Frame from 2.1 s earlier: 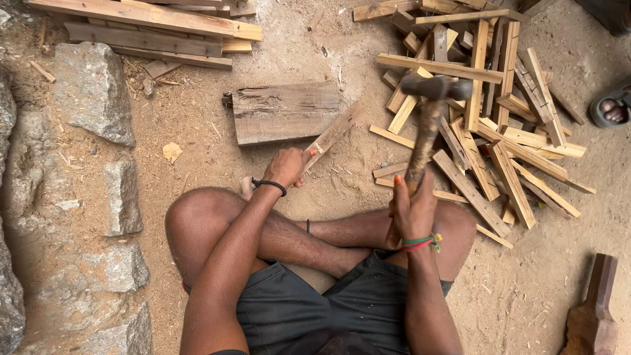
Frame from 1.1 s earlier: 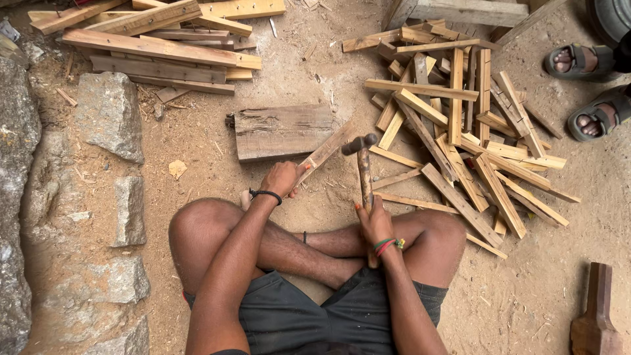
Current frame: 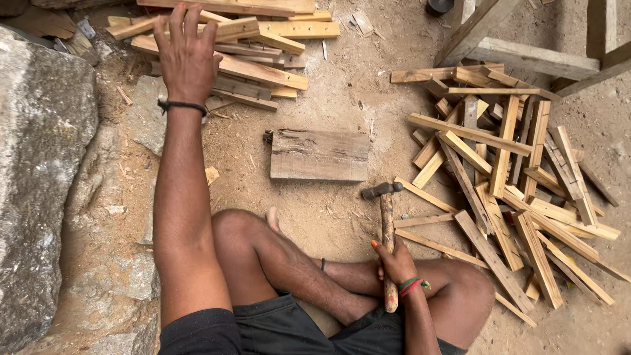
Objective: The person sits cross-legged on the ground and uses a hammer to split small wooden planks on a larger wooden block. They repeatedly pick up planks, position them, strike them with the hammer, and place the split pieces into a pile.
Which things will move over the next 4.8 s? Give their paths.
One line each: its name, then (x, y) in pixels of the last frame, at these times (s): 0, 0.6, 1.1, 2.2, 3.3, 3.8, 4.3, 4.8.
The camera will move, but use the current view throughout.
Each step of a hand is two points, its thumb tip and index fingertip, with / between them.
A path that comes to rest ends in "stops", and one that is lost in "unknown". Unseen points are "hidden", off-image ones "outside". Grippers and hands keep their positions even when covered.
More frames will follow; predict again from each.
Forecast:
ball-peen hammer with wooden handle: (387, 235) (371, 232) (369, 235) (369, 235) (376, 233) (387, 237) (473, 191) (409, 233)
grey-brown slat with nails: (465, 187) (465, 187) (465, 187) (401, 199) (337, 157) (341, 159) (342, 154) (336, 142)
left hand: (215, 54)/(205, 24) (300, 185)/(294, 169) (297, 182)/(296, 170) (374, 260)/(360, 219) (314, 180)/(307, 142) (324, 176)/(311, 135) (326, 168)/(317, 137) (276, 125)/(258, 100)
right hand: (373, 241)/(382, 241) (376, 236)/(388, 233) (436, 194)/(455, 189) (388, 207)/(385, 208) (376, 216)/(370, 220) (381, 237)/(381, 239) (440, 212)/(448, 208) (395, 243)/(400, 243)

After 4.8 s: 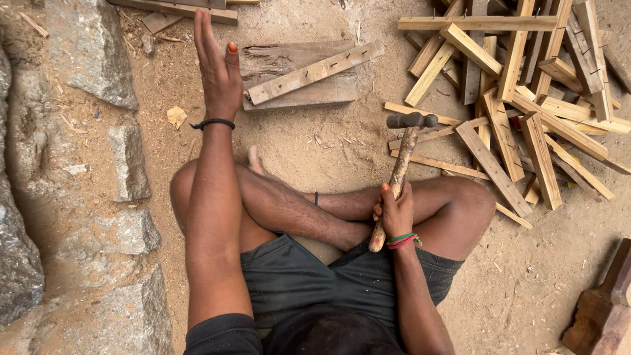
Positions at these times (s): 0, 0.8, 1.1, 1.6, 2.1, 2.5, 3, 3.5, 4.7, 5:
ball-peen hammer with wooden handle: (399, 173) (350, 118) (303, 122) (377, 172) (365, 180) (365, 183) (420, 145) (401, 127) (401, 124) (426, 128)
grey-brown slat with nails: (315, 72) (315, 72) (315, 72) (308, 56) (319, 69) (319, 84) (323, 88) (322, 88) (326, 83) (341, 82)
left hand: (229, 51)/(202, 16) (121, 26)/(90, 0) (165, 44)/(156, 22) (288, 69)/(263, 33) (285, 108)/(282, 80) (300, 108)/(283, 60) (308, 107)/(290, 60) (306, 101)/(298, 66) (310, 97)/(302, 62) (322, 95)/(315, 61)
right hand: (384, 186)/(389, 184) (325, 146)/(330, 147) (309, 150)/(320, 137) (363, 183)/(368, 185) (356, 187)/(361, 189) (354, 191)/(360, 190) (394, 170)/(406, 170) (384, 151)/(398, 149) (392, 149)/(408, 146) (408, 151)/(420, 153)

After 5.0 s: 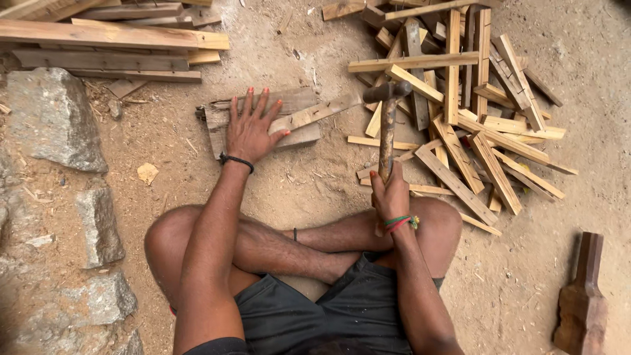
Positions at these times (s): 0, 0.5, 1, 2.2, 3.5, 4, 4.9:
ball-peen hammer with wooden handle: (386, 150) (390, 135) (364, 144) (349, 144) (351, 151) (368, 176) (481, 131)
grey-brown slat with nails: (306, 116) (304, 116) (298, 117) (295, 111) (297, 113) (312, 112) (322, 109)
left hand: (289, 130)/(279, 100) (289, 130)/(281, 99) (291, 128)/(284, 98) (296, 119)/(283, 86) (296, 122)/(284, 90) (298, 126)/(281, 92) (313, 128)/(291, 85)
right hand: (374, 172)/(384, 173) (369, 158)/(381, 156) (354, 168)/(369, 161) (338, 166)/(346, 166) (343, 173)/(355, 169) (359, 192)/(366, 192) (416, 160)/(434, 151)

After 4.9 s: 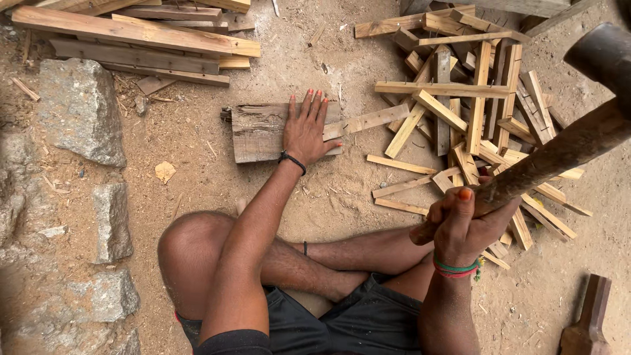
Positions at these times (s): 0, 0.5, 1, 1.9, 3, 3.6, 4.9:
ball-peen hammer with wooden handle: (537, 168) (421, 155) (374, 166) (369, 218) (375, 216) (370, 220) (380, 215)
grey-brown slat with nails: (353, 124) (353, 122) (352, 122) (353, 112) (361, 115) (313, 157) (326, 164)
left hand: (343, 143)/(324, 98) (345, 148)/(323, 97) (343, 148)/(321, 99) (351, 151)/(322, 111) (358, 118)/(362, 113) (316, 165)/(299, 168) (340, 149)/(325, 160)
right hand: (463, 191)/(481, 182) (405, 181)/(414, 183) (380, 185)/(392, 184) (368, 234)/(371, 239) (374, 227)/(379, 226) (364, 226)/(369, 235) (371, 234)/(379, 224)

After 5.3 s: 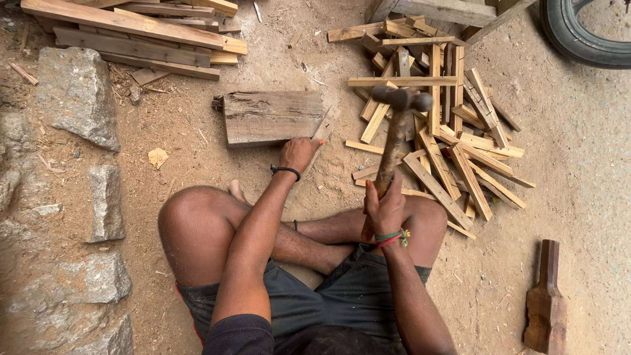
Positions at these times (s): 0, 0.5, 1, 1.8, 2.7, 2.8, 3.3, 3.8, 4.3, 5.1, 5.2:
ball-peen hammer with wooden handle: (390, 158) (400, 144) (374, 155) (352, 164) (350, 168) (351, 166) (349, 198) (344, 197) (343, 195) stops
grey-brown slat with nails: (309, 153) (315, 150) (312, 155) (310, 161) (310, 160) (308, 158) (308, 129) (281, 71) outside stops
left hand: (321, 143)/(309, 157) (322, 143)/(312, 158) (320, 147)/(310, 159) (321, 143)/(311, 159) (322, 144)/(309, 157) (321, 144)/(308, 158) (318, 141)/(303, 140) unknown
right hand: (369, 181)/(385, 169) (378, 172)/(391, 162) (364, 179)/(375, 170) (351, 183)/(361, 175) (349, 188)/(361, 178) (348, 186)/(359, 176) (342, 202)/(340, 203) (334, 199)/(337, 204) (333, 197)/(335, 203) (336, 195)/(340, 192) (337, 195)/(341, 193)

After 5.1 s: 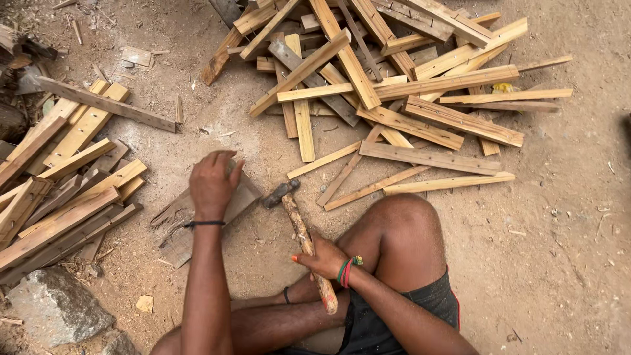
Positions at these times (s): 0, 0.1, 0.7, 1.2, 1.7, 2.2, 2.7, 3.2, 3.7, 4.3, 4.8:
ball-peen hammer with wooden handle: (304, 243) (305, 239) (303, 237) (298, 233) (293, 233) (296, 231) (296, 239) (314, 235) (301, 223) (296, 179) (279, 192)
pale yellow wooden slat: (320, 92) (320, 92) (327, 90) (215, 178) (216, 181) (203, 195) (201, 197) (212, 217) (195, 188) (206, 192) (207, 189)
long tan slat with nails: (300, 73) (300, 73) (306, 70) (277, 82) stops
long golden wooden slat: (345, 51) (345, 51) (345, 51) (294, 93) stops
left hand: (242, 163)/(232, 157) (278, 134)/(268, 121) (286, 105)/(286, 95) (180, 213)/(183, 200) (213, 213)/(169, 196) (201, 220)/(153, 201) (206, 199)/(160, 196) (240, 212)/(211, 200) (217, 200)/(185, 183) (229, 211)/(194, 187) (229, 210)/(195, 184)
right hand: (294, 256)/(305, 237) (295, 253)/(307, 237) (293, 254)/(308, 236) (289, 247)/(298, 240) (292, 237)/(294, 237) (291, 238)/(297, 234) (290, 246)/(297, 240) (308, 244)/(313, 238) (296, 233)/(299, 221) (285, 216)/(298, 193) (273, 220)/(283, 192)

